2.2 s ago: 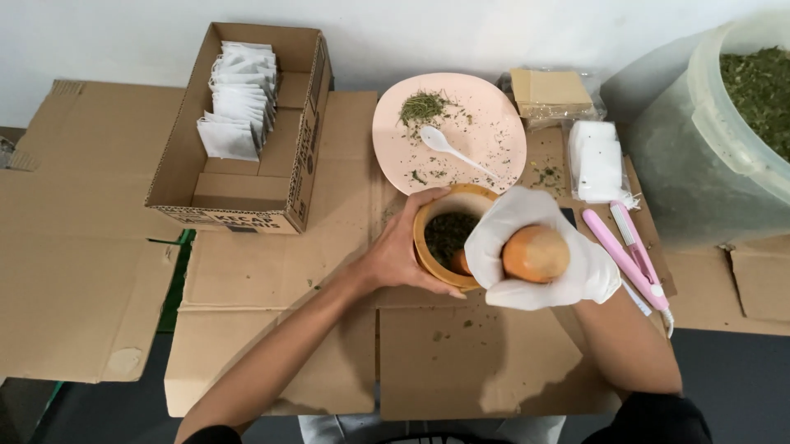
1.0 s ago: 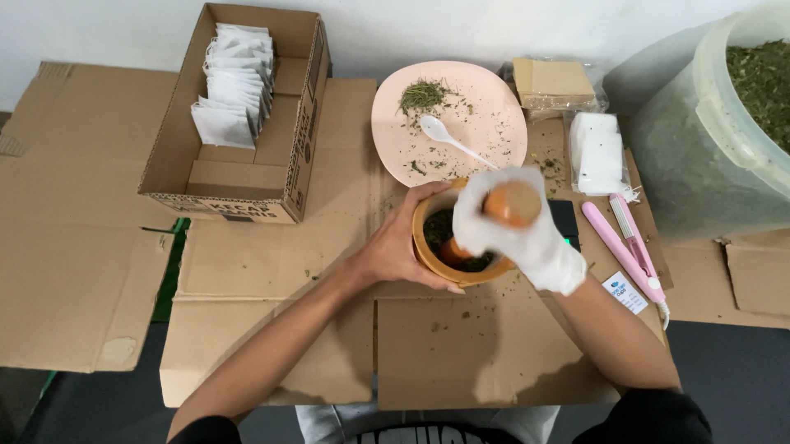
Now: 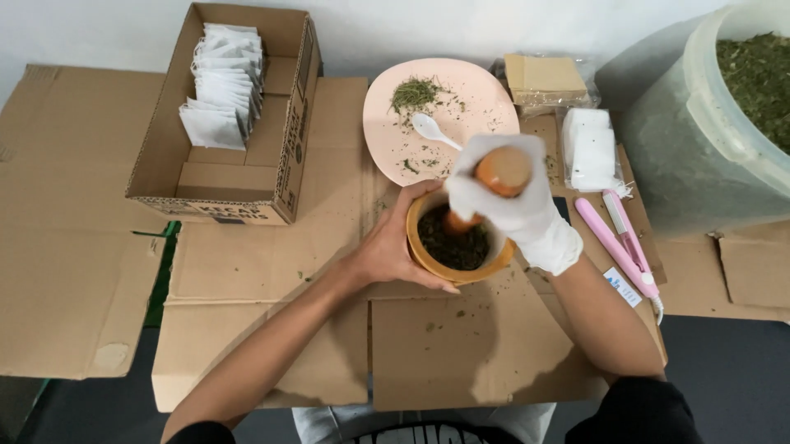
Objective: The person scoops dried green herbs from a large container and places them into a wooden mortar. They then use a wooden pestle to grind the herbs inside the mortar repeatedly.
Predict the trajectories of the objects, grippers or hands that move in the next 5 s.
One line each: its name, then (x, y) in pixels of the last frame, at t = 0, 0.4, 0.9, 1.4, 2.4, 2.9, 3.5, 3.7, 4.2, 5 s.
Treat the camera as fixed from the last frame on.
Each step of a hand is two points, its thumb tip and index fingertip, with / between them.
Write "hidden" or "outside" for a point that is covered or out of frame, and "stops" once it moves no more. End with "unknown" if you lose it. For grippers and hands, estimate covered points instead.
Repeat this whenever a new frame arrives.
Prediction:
wooden pestle: (484, 195) (475, 202) (497, 217) (464, 223) (488, 219) (478, 220) (507, 224) (497, 206) (474, 215) (501, 207)
right hand: (426, 237)/(434, 211) (413, 232)/(425, 212) (431, 226)/(448, 214) (414, 236)/(431, 230) (451, 227)/(451, 218) (426, 236)/(443, 233) (475, 229)/(485, 219) (456, 199)/(466, 188) (427, 220)/(445, 212) (507, 189)/(500, 201)

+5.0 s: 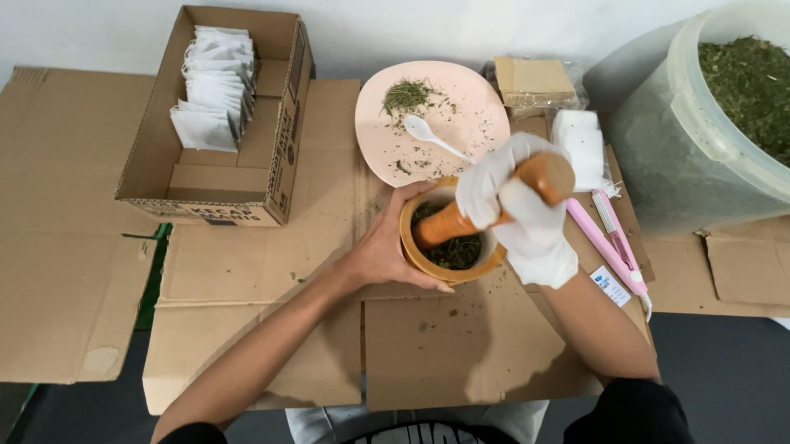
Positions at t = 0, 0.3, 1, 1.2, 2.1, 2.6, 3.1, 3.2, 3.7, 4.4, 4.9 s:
wooden pestle: (491, 205) (460, 221) (484, 223) (498, 219) (476, 220) (469, 216) (473, 218) (464, 216) (495, 224) (500, 221) (469, 214)
right hand: (496, 187)/(490, 199) (462, 203)/(464, 211) (460, 205)/(472, 206) (471, 213)/(485, 212) (433, 217)/(445, 214) (433, 219)/(437, 217) (418, 232)/(433, 215) (420, 234)/(439, 220) (465, 228)/(486, 228) (472, 258)/(486, 256) (436, 236)/(449, 234)

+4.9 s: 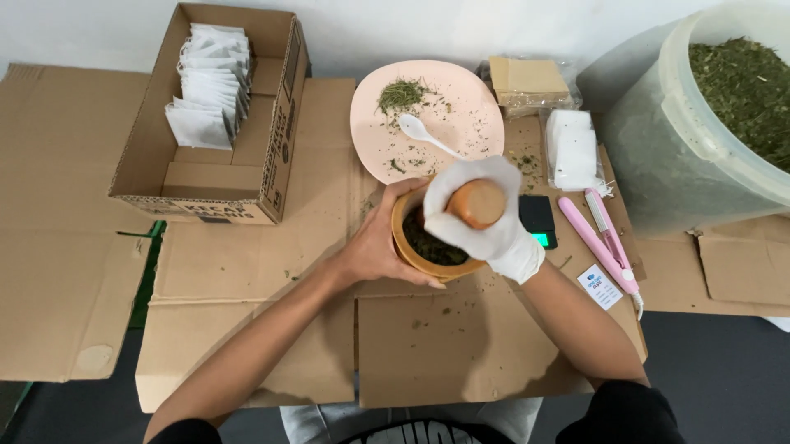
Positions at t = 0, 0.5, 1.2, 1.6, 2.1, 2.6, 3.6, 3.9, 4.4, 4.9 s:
wooden pestle: (458, 211) (463, 213) (455, 212) (462, 207) (458, 207) (446, 217) (468, 206) (450, 204) (499, 180) (446, 202)
right hand: (425, 232)/(438, 232) (457, 217)/(463, 218) (402, 208)/(429, 220) (422, 206)/(429, 210) (409, 216)/(420, 206) (411, 230)/(414, 221) (423, 208)/(435, 201) (409, 208)/(426, 212) (512, 150)/(499, 156) (431, 205)/(446, 199)

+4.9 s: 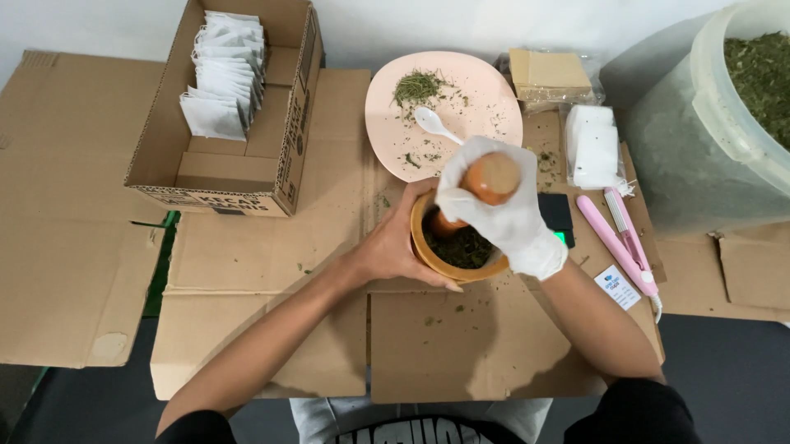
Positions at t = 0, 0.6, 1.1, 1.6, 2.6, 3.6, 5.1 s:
wooden pestle: (470, 199) (484, 199) (501, 205) (499, 201) (487, 198) (484, 200) (488, 191)
right hand: (455, 202)/(470, 195) (439, 214)/(456, 210) (457, 213)/(471, 200) (439, 218)/(455, 206) (443, 214)/(453, 192) (435, 193)/(458, 201) (435, 184)/(451, 186)

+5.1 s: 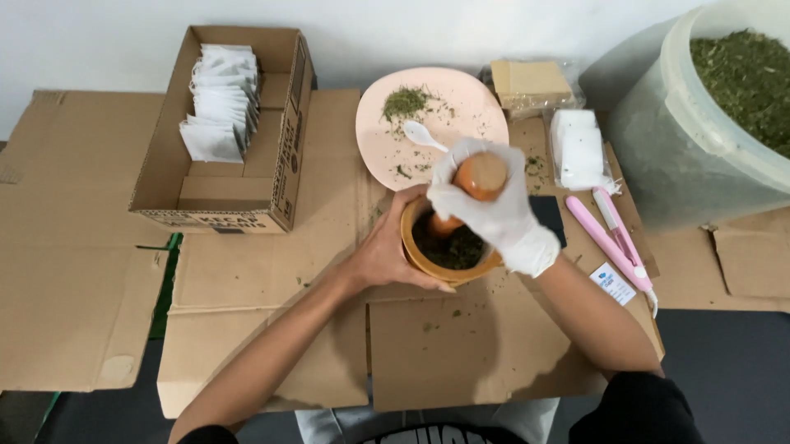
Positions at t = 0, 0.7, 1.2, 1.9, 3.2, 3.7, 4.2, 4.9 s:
wooden pestle: (465, 199) (453, 226) (473, 218) (457, 216) (452, 215) (446, 212) (473, 206) (483, 217)
right hand: (415, 195)/(430, 196) (416, 250)/(431, 239) (428, 252)/(444, 241) (409, 242)/(424, 232) (406, 240)/(420, 230) (405, 234)/(423, 228) (431, 228)/(442, 213) (445, 245)/(457, 227)

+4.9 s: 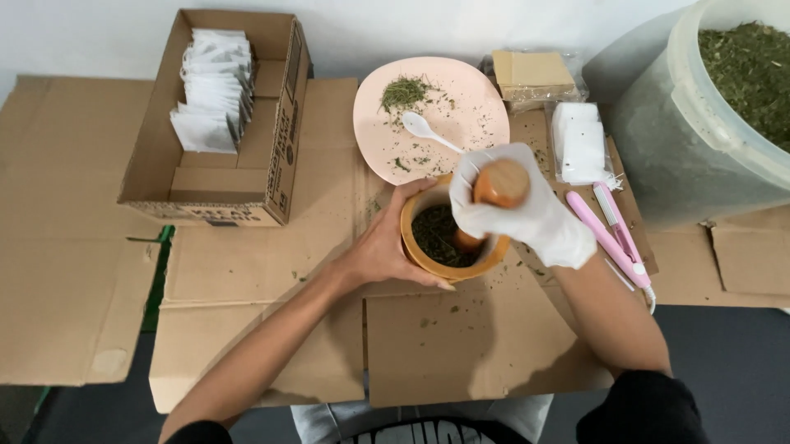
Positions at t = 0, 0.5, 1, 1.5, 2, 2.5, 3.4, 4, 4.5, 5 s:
wooden pestle: (488, 210) (473, 201) (464, 207) (457, 202) (485, 192) (458, 203) (461, 202) (456, 207) (472, 187) (462, 220)
right hand: (448, 238)/(459, 220) (428, 217)/(443, 217) (421, 233)/(435, 221) (425, 203)/(424, 214) (437, 195)/(439, 199) (421, 216)/(428, 215) (417, 219)/(429, 211) (414, 217)/(428, 208) (437, 194)/(445, 185) (422, 244)/(434, 226)

